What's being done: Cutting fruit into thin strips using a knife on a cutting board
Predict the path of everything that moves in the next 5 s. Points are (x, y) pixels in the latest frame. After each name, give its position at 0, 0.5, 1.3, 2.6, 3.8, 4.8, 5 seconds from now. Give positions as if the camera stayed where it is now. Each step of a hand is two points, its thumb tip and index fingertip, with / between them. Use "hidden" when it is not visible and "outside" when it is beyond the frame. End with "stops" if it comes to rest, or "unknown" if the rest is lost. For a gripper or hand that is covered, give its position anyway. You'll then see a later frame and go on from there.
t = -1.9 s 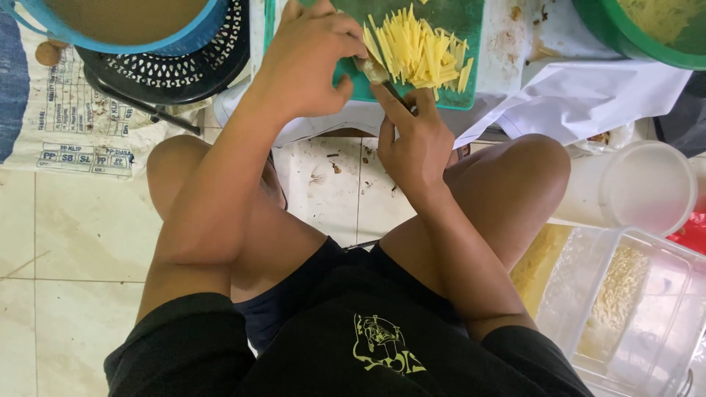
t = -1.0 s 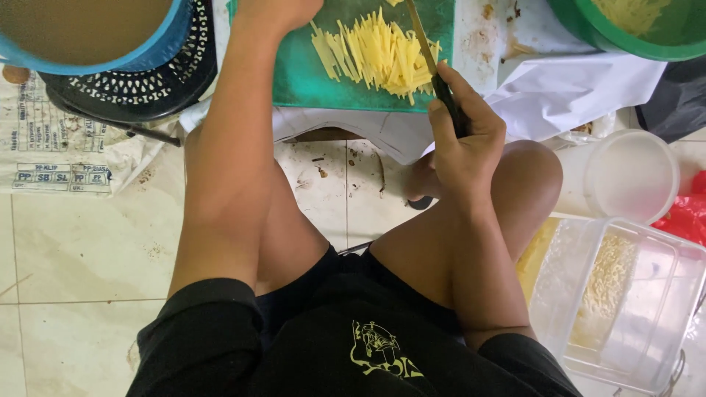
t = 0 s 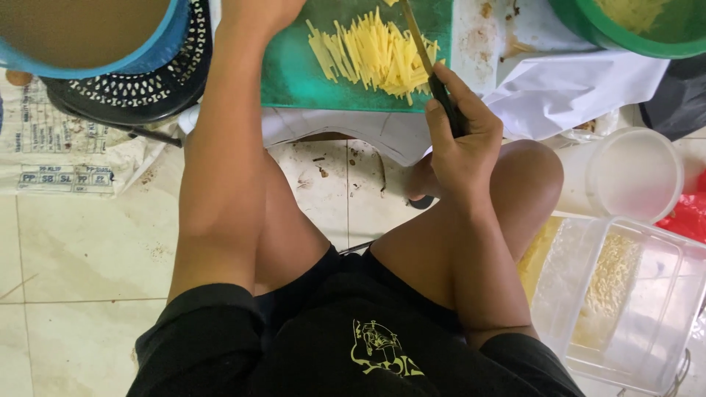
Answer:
black-handled kitchen knife: (429, 68) (356, 89) (326, 84) (330, 80) (329, 71) (313, 64) (326, 65)
left hand: (302, 6)/outside (311, 77)/(320, 56) (292, 72)/(300, 70) (294, 67)/(298, 69) stops
right hand: (433, 108)/(441, 70) (376, 130)/(373, 91) (348, 130)/(333, 91) (353, 126)/(339, 87) (350, 117)/(337, 78) (335, 108)/(324, 67) (346, 111)/(335, 71)

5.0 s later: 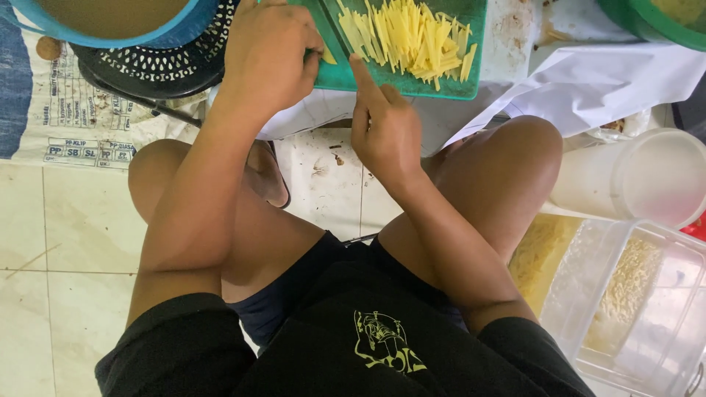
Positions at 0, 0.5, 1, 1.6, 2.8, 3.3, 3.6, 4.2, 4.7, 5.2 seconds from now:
black-handled kitchen knife: (347, 51) (338, 67) (325, 47) (336, 67) (333, 67) (324, 49) (340, 47) (335, 68) (327, 58) (340, 47)
left hand: (310, 51)/(315, 51) (310, 50)/(311, 54) (309, 53)/(313, 56) (308, 54)/(309, 59) (302, 56)/(303, 60) (307, 52)/(310, 58) (306, 54)/(306, 61) (299, 57)/(302, 62) (303, 56)/(295, 65) (303, 58)/(304, 62)
right hand: (366, 99)/(356, 56) (357, 115)/(347, 73) (346, 98)/(334, 54) (356, 116)/(346, 73) (354, 117)/(343, 76) (343, 99)/(332, 55) (358, 98)/(349, 54) (358, 119)/(345, 77) (349, 107)/(337, 67) (358, 98)/(349, 55)

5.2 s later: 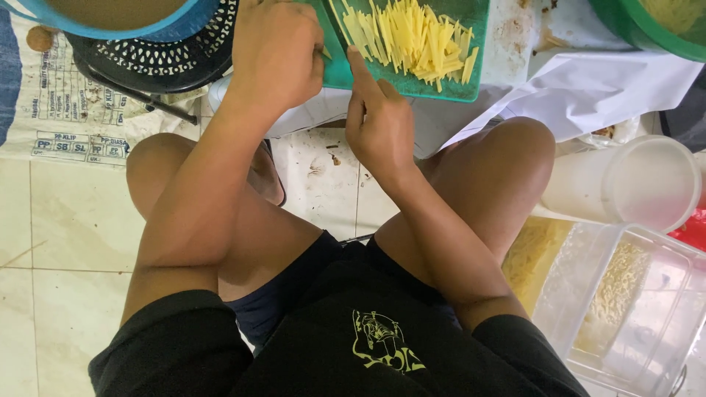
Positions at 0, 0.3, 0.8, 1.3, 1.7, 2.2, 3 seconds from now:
black-handled kitchen knife: (345, 42) (337, 60) (333, 59) (339, 42) (331, 63) (322, 52) (353, 49)
yellow fruit slice: (325, 51) (321, 43) (321, 41) (318, 52) (316, 45) (314, 35) (343, 34)
left hand: (308, 52)/(309, 56) (297, 46)/(296, 52) (299, 49)/(297, 56) (302, 56)/(297, 59) (296, 48)/(294, 53) (292, 46)/(292, 49) (287, 30)/(290, 25)
right hand: (362, 95)/(355, 50) (359, 114)/(349, 72) (356, 114)/(345, 68) (357, 93)/(348, 49) (354, 113)/(342, 70) (346, 102)/(334, 60) (379, 98)/(363, 63)

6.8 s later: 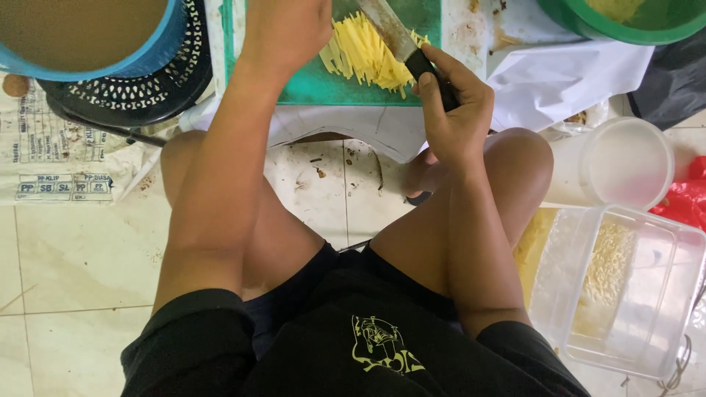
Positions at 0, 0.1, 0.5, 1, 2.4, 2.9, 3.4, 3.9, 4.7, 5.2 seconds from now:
black-handled kitchen knife: (402, 46) (395, 45) (343, 60) (317, 76) (300, 68) (304, 79) (302, 77) (311, 64) (302, 75) (305, 81)
yellow fruit slice: hidden hidden (288, 48) (294, 70) stops
right hand: (427, 82)/(427, 51) (419, 82)/(420, 51) (360, 103)/(364, 69) (334, 120)/(327, 80) (324, 121)/(310, 75) (328, 130)/(313, 87) (326, 132)/(312, 87) (329, 113)/(321, 70) (322, 128)/(310, 84) (329, 135)/(316, 89)

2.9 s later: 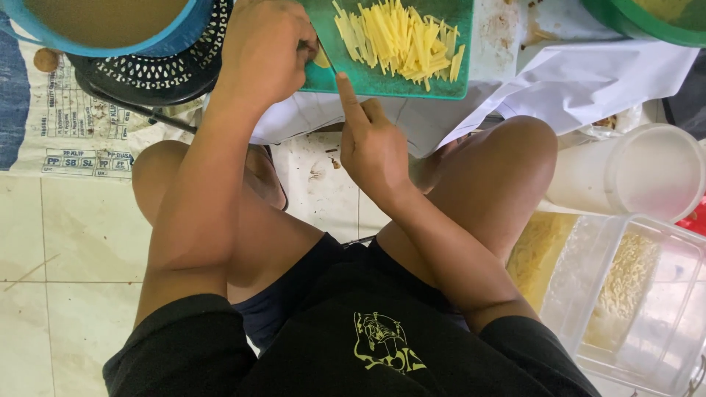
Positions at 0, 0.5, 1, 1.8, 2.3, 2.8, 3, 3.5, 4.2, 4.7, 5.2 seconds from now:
black-handled kitchen knife: (333, 68) (331, 66) (342, 52) (330, 64) (334, 70) (333, 69) (332, 68) (325, 52) (332, 68) (329, 56) (334, 73)
right hand: (355, 123)/(343, 77) (352, 125)/(341, 76) (356, 105)/(351, 59) (347, 120)/(339, 73) (354, 127)/(345, 79) (354, 124)/(343, 77) (353, 124)/(343, 78) (347, 111)/(338, 60) (356, 126)/(342, 79) (348, 109)/(342, 64) (356, 125)/(344, 82)

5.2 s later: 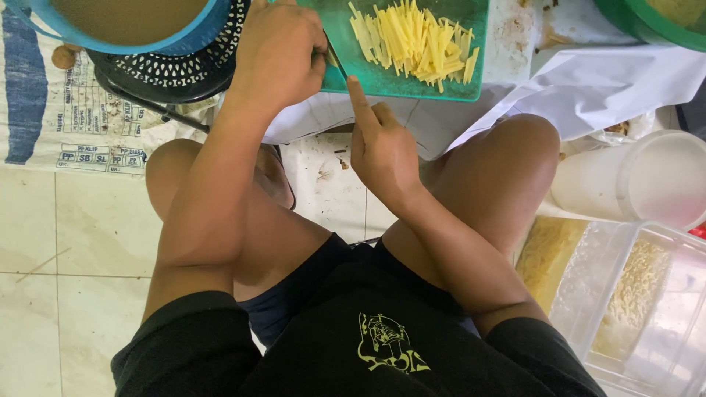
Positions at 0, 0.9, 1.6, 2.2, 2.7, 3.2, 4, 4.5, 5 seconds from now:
black-handled kitchen knife: (343, 72) (345, 55) (350, 73) (338, 63) (358, 63) (348, 69) (348, 69) (337, 56) (368, 52)
left hand: (312, 55)/(317, 55) (315, 55)/(312, 65) (314, 59)/(319, 57) (304, 57)/(319, 53) (302, 62)/(323, 54) (299, 53)/(319, 46) (289, 46)/(304, 44) (303, 54)/(320, 48) (302, 54)/(324, 48)
right hand: (364, 124)/(353, 81) (366, 106)/(358, 60) (372, 126)/(362, 80) (362, 116)/(351, 70) (378, 113)/(371, 69) (372, 120)/(361, 76) (371, 119)/(360, 75) (363, 108)/(349, 61) (390, 102)/(384, 58)

